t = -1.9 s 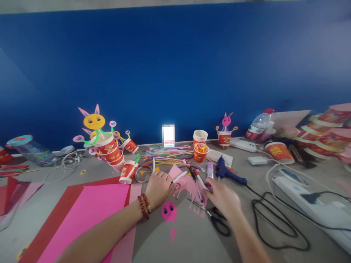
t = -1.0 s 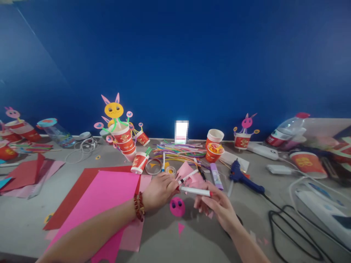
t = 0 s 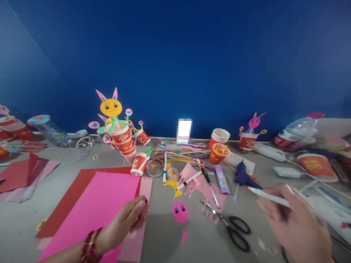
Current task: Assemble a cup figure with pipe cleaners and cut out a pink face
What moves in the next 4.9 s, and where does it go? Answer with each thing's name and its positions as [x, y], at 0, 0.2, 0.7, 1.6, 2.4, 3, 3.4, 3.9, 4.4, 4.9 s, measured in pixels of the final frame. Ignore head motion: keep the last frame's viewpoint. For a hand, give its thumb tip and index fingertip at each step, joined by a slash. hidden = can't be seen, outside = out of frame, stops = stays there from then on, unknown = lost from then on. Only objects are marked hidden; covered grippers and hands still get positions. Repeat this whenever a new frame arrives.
white marker with red ends: [271, 197] [231, 203] [204, 211] [204, 216] [204, 214] [203, 214] [205, 214] [205, 214] [204, 214] [207, 210]
left hand: [150, 200]/[146, 219] [160, 201]/[164, 205] [169, 221]/[177, 220] [169, 224]/[174, 222] [169, 229]/[176, 222] [171, 230]/[178, 221] [171, 230]/[178, 221] [171, 230]/[178, 220] [170, 230]/[178, 221] [171, 227]/[178, 221]
right hand: [262, 187]/[250, 198] [224, 190]/[214, 192] [188, 204]/[190, 208] [193, 211]/[193, 217] [192, 209]/[193, 216] [192, 210]/[193, 216] [194, 208]/[194, 216] [194, 209]/[195, 216] [194, 210]/[195, 217] [194, 204]/[195, 209]

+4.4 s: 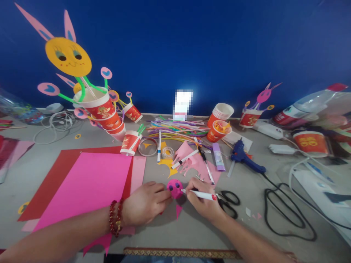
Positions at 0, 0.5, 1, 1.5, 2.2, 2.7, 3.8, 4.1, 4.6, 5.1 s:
white marker with red ends: [200, 194] [203, 191] [195, 195] [193, 196] [194, 195] [192, 196] [203, 188] [208, 189] [209, 200] [193, 218]
left hand: [165, 208]/[172, 200] [166, 206]/[172, 200] [166, 207]/[169, 201] [166, 207]/[168, 202] [166, 206]/[168, 202] [166, 206]/[168, 202] [166, 206]/[172, 199] [164, 203]/[174, 199] [170, 210]/[161, 198] [177, 220]/[166, 204]
right hand: [190, 190]/[190, 197] [190, 186]/[191, 190] [183, 192]/[184, 198] [183, 193]/[184, 199] [184, 192]/[184, 198] [182, 193]/[182, 199] [191, 182]/[192, 188] [194, 183]/[195, 187] [193, 193]/[195, 198] [178, 212]/[181, 217]

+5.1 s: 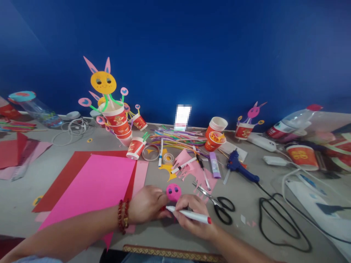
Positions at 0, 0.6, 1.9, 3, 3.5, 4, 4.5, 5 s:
white marker with red ends: [189, 214] [184, 229] [175, 215] [225, 179] stops
left hand: [174, 217]/[165, 204] [173, 235]/[162, 220] [160, 208]/[174, 197] [162, 189]/[168, 184] [161, 186]/[167, 181] [163, 188]/[169, 184] [168, 193]/[173, 188] [166, 186]/[169, 184]
right hand: [176, 209]/[178, 213] [179, 247]/[173, 234] [170, 221]/[174, 224] [229, 182]/[231, 174] [179, 203]/[171, 188] [182, 202]/[174, 185] [182, 201]/[172, 188] [179, 196]/[174, 187]

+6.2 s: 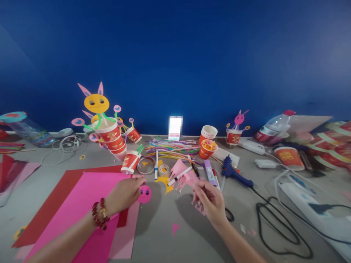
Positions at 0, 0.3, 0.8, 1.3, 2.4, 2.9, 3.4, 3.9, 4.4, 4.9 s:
white marker with black cap: [180, 175] [180, 175] [180, 175] [180, 175] [180, 175] [180, 175] [185, 176] [174, 155] [170, 158] [165, 161]
black pen: [196, 171] [196, 171] [196, 171] [196, 171] [196, 171] [196, 171] [196, 171] [199, 174] [198, 176] [202, 185]
left hand: [139, 186]/[145, 185] [141, 185]/[144, 186] [180, 178]/[187, 173] [179, 162]/[187, 164] [182, 170]/[185, 170] [168, 157]/[173, 156] [180, 179]/[177, 174] [169, 159]/[169, 157] [166, 158]/[166, 159] [188, 171]/[191, 170]
right hand: [195, 185]/[195, 196] [203, 179]/[201, 187] [211, 175]/[208, 182] [208, 177]/[206, 185] [211, 173]/[209, 182] [211, 173]/[210, 183] [201, 178]/[200, 177] [206, 186]/[200, 177] [204, 186]/[199, 179] [202, 185]/[202, 184]

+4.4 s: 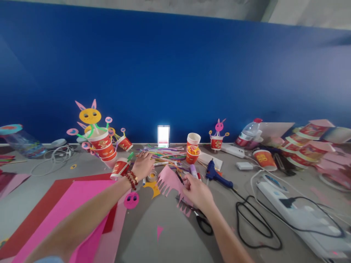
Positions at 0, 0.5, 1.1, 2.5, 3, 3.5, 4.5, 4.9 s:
light pink paper with jagged edge: [174, 182] [174, 182] [174, 182] [128, 210] [140, 228] [151, 236] [161, 212] [161, 212]
black pen: [181, 178] [182, 183] hidden [154, 163] [154, 163] [154, 163] [154, 163] [151, 162]
black-handled scissors: [196, 214] [196, 214] [196, 214] [196, 214] [196, 214] [191, 211] stops
left hand: [154, 164]/[154, 164] [173, 174]/[176, 173] [163, 169]/[161, 167] [122, 191]/[120, 187] [139, 204]/[142, 198] [128, 228]/[142, 214] outside/[171, 227] [163, 261]/[169, 222]
right hand: [187, 187]/[183, 182] [183, 185]/[184, 184] [192, 170]/[191, 170] outside/[188, 239] unknown

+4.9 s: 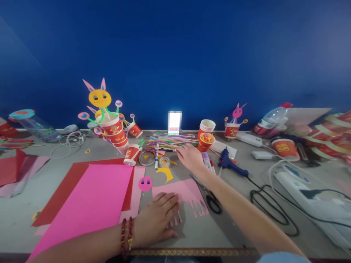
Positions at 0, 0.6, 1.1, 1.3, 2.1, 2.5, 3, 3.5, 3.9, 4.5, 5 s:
light pink paper with jagged edge: [181, 195] [181, 195] [181, 195] [181, 195] [177, 196] [176, 190] stops
black pen: [171, 150] [183, 183] [189, 212] [241, 178] [204, 206] [171, 195] [163, 193] [161, 191] stops
left hand: [180, 239]/[184, 206] [169, 188]/[171, 188] [173, 223]/[164, 218] [143, 197]/[141, 210] [147, 210]/[157, 207] [144, 214]/[159, 210] [142, 216]/[157, 211] stops
right hand: [179, 152]/[177, 151] [177, 185]/[175, 185] [175, 209]/[166, 219] [246, 178]/[227, 184] [202, 199]/[193, 192] [167, 200]/[160, 199] [166, 202]/[165, 206] stops

